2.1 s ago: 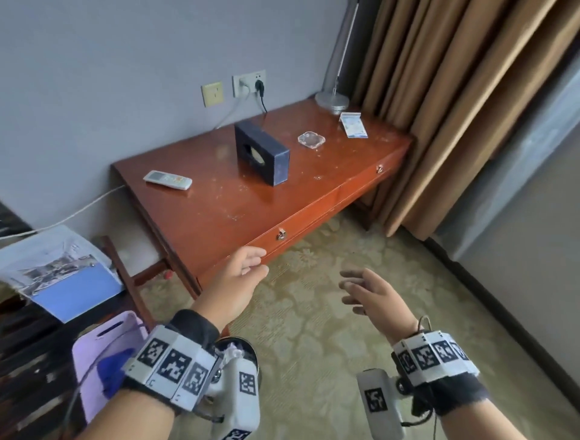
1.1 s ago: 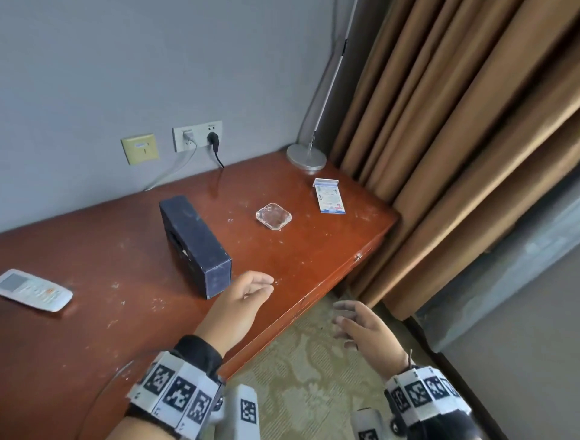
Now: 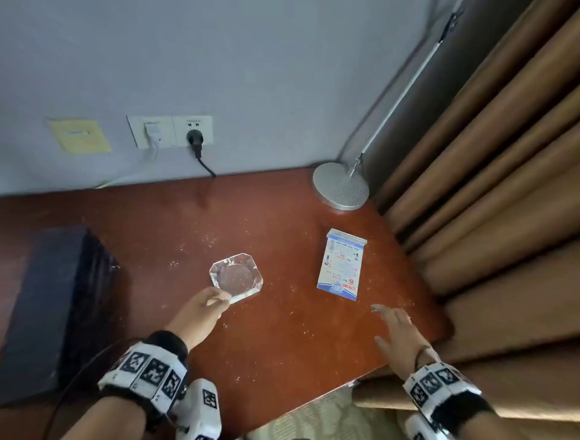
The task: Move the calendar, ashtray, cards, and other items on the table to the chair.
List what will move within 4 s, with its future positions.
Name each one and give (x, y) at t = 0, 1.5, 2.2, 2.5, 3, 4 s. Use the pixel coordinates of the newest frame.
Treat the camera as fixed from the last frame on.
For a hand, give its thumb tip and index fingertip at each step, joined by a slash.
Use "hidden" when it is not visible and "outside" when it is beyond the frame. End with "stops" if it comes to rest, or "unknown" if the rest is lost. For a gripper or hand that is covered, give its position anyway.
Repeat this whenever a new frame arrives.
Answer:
clear glass ashtray: (237, 277) (234, 278) (209, 237) (214, 233) (170, 266) hidden
blue card in acrylic stand: (342, 264) (339, 273) (361, 225) (344, 235) (315, 241) outside
left hand: (228, 301)/(235, 300) (214, 287)/(211, 285) (198, 250)/(193, 240) (201, 245)/(190, 229) (146, 275)/(130, 258) unknown
right hand: (377, 339)/(370, 306) (353, 286)/(312, 265) (364, 209)/(345, 212) (359, 216)/(342, 215) (334, 225)/(317, 240) outside

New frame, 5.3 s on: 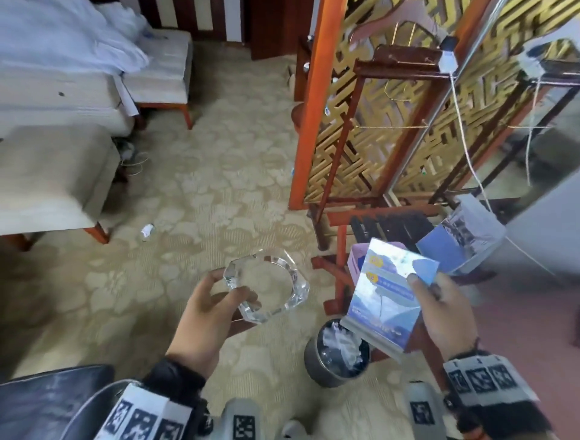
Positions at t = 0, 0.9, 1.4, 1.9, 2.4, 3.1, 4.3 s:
clear glass ashtray: (266, 285) (270, 137) (336, 130) (364, 139) (371, 163) (376, 177) (398, 222)
blue card in acrylic stand: (391, 296) (342, 175) (388, 177) (414, 177) (416, 187) (404, 203) (406, 209)
left hand: (248, 287)/(246, 274) (260, 135)/(259, 126) (327, 127)/(329, 121) (358, 135)/(360, 133) (365, 160)/(369, 158) (371, 176)/(375, 171) (396, 217)/(403, 212)
right hand: (409, 275)/(408, 280) (352, 155)/(356, 165) (405, 165)/(400, 170) (429, 173)/(426, 171) (427, 183)/(425, 184) (415, 200)/(415, 202) (401, 231)/(399, 230)

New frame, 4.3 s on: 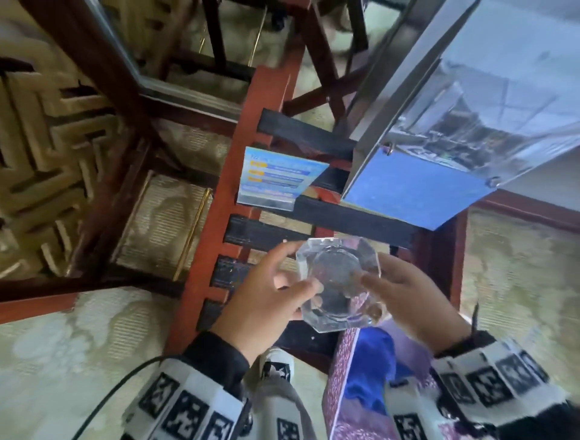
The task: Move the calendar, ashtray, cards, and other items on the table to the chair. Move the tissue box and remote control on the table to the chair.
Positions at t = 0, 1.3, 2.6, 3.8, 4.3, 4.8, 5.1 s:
clear glass ashtray: (339, 283) (402, 255) stops
left hand: (321, 279)/(316, 245) (321, 295)/(325, 271) unknown
right hand: (352, 273)/(346, 275) (416, 255)/(416, 261) unknown

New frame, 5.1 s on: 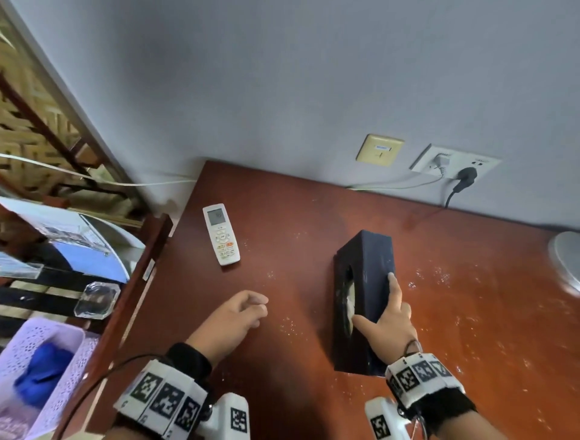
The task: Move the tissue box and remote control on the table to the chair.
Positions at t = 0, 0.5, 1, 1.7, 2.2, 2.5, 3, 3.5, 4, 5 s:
dark blue tissue box: (364, 300) (359, 292) (237, 288) (46, 348) (62, 353) (89, 354) outside hidden hidden outside
white remote control: (221, 234) (221, 234) (220, 231) (219, 226) (222, 250) (245, 272) (224, 358) outside outside outside
left hand: (266, 306)/(271, 302) (235, 267)/(239, 267) (213, 290)/(212, 271) outside/(6, 355) outside/(7, 360) (13, 418)/(39, 371) outside unknown
right hand: (353, 314)/(391, 273) (369, 298)/(390, 268) (238, 292)/(261, 240) (209, 248)/(231, 219) (216, 276)/(230, 248) (233, 305)/(248, 275) (218, 408)/(226, 357) outside outside outside

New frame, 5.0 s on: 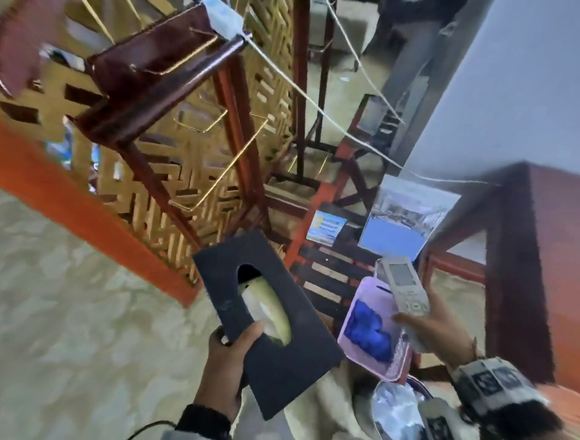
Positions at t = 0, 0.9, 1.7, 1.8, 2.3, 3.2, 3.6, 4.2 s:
dark blue tissue box: (266, 319) (299, 264) (294, 266) (295, 265) (297, 263) (306, 269) (310, 283) (310, 282)
white remote control: (405, 296) (358, 257) (352, 252) stops
left hand: (269, 328)/(246, 319) (298, 271)/(287, 261) (298, 268)/(288, 262) (297, 267)/(289, 262) (300, 262)/(289, 263) (283, 260)/(273, 252) (289, 280)/(280, 271) (287, 283)/(276, 268)
right hand: (395, 322)/(402, 308) (341, 254)/(354, 264) (341, 259)/(357, 261) (344, 257)/(360, 260) (339, 247)/(353, 247) (327, 272)/(345, 262) (333, 292)/(345, 279) (338, 285)/(343, 273)

